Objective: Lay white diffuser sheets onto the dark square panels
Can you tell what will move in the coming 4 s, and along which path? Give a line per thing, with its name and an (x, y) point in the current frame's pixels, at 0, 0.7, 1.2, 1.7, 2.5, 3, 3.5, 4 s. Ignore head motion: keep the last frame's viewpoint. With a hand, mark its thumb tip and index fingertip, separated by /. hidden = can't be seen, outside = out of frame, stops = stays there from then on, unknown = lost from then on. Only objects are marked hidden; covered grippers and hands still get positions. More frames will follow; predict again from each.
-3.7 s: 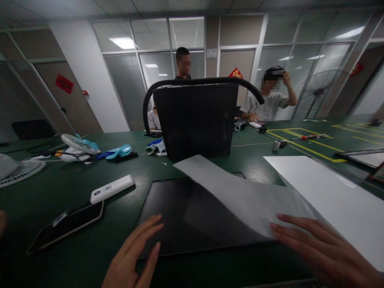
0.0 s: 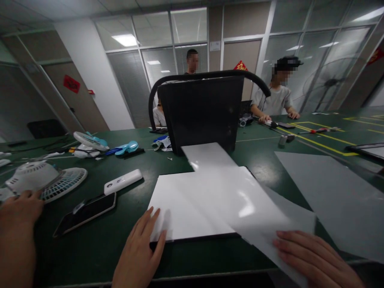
glossy white film sheet: (243, 200) (211, 201) (203, 204) (200, 204) (198, 202) (198, 202) (198, 202) hidden
translucent glossy film sheet: (336, 196) (336, 196) (336, 196) (336, 196) (336, 196) (263, 198) (230, 199) (211, 200)
left hand: (162, 231)/(159, 210) (158, 231)/(161, 221) (161, 233)/(164, 220) (160, 232)/(161, 218) (163, 233)/(164, 219) (164, 233)/(165, 218) (161, 229)/(145, 205) (162, 233)/(166, 221)
right hand: (289, 262)/(270, 251) (273, 227)/(263, 219) (265, 228)/(258, 210) (259, 229)/(254, 208) (271, 230)/(266, 208) unknown

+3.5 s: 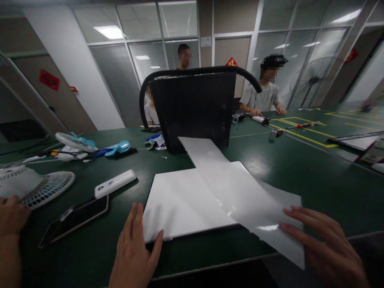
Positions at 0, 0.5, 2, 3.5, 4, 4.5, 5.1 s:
dark rectangular panel: (201, 198) (201, 198) (201, 198) (290, 204) (306, 198) (309, 193) (278, 198)
frosted diffuser sheet: hidden hidden hidden (290, 202) (306, 197) (313, 189) (277, 192)
glossy white film sheet: (192, 200) hidden hidden (300, 199) (330, 171) (330, 151) (331, 163)
translucent glossy film sheet: (236, 193) (206, 196) (205, 197) (294, 201) (315, 187) (324, 166) (334, 163)
left hand: (158, 229)/(140, 206) (159, 233)/(163, 220) (153, 229)/(144, 214) (213, 184)/(202, 176) (272, 181)/(262, 177) (271, 176)/(264, 177) (255, 190)/(253, 189)

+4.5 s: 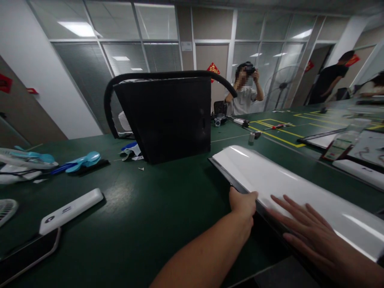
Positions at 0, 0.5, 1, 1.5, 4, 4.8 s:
dark rectangular panel: (285, 200) (256, 210) (180, 234) (190, 217) stops
frosted diffuser sheet: (288, 196) (256, 203) (225, 209) (193, 216) (190, 214) (194, 212)
glossy white film sheet: (291, 194) (299, 186) (277, 190) stops
translucent glossy film sheet: (291, 192) (302, 183) (280, 188) stops
left hand: (250, 184)/(244, 184) (234, 202)/(232, 200) (157, 267)/(152, 264) (154, 287)/(167, 261) (147, 269)/(95, 255) (150, 272)/(149, 244)
right hand: (286, 238)/(271, 212) (281, 201)/(271, 191) unknown

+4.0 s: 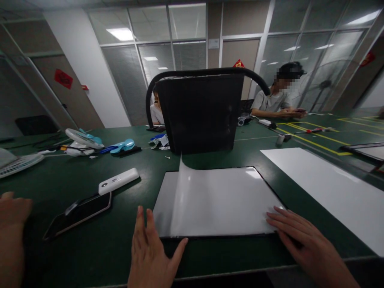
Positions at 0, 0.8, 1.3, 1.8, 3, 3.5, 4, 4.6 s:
glossy white film sheet: (330, 184) (330, 184) (258, 188) (233, 189) (220, 199) (218, 199) (218, 199) hidden
translucent glossy film sheet: (330, 184) (330, 184) (330, 184) (330, 184) (330, 184) (330, 184) (257, 197) (216, 204)
left hand: (180, 234)/(147, 210) (181, 238)/(179, 217) (181, 236)/(173, 214) (177, 234)/(153, 208) (174, 237)/(172, 218) (176, 235)/(171, 218) (174, 233)/(160, 211) (175, 235)/(170, 218)

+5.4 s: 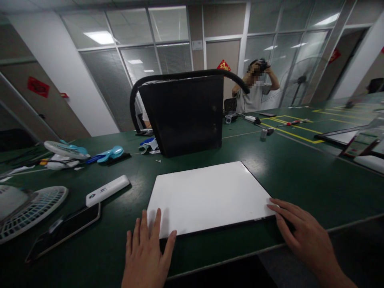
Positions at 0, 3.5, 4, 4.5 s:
right hand: (277, 218)/(268, 207) (290, 234)/(280, 216) stops

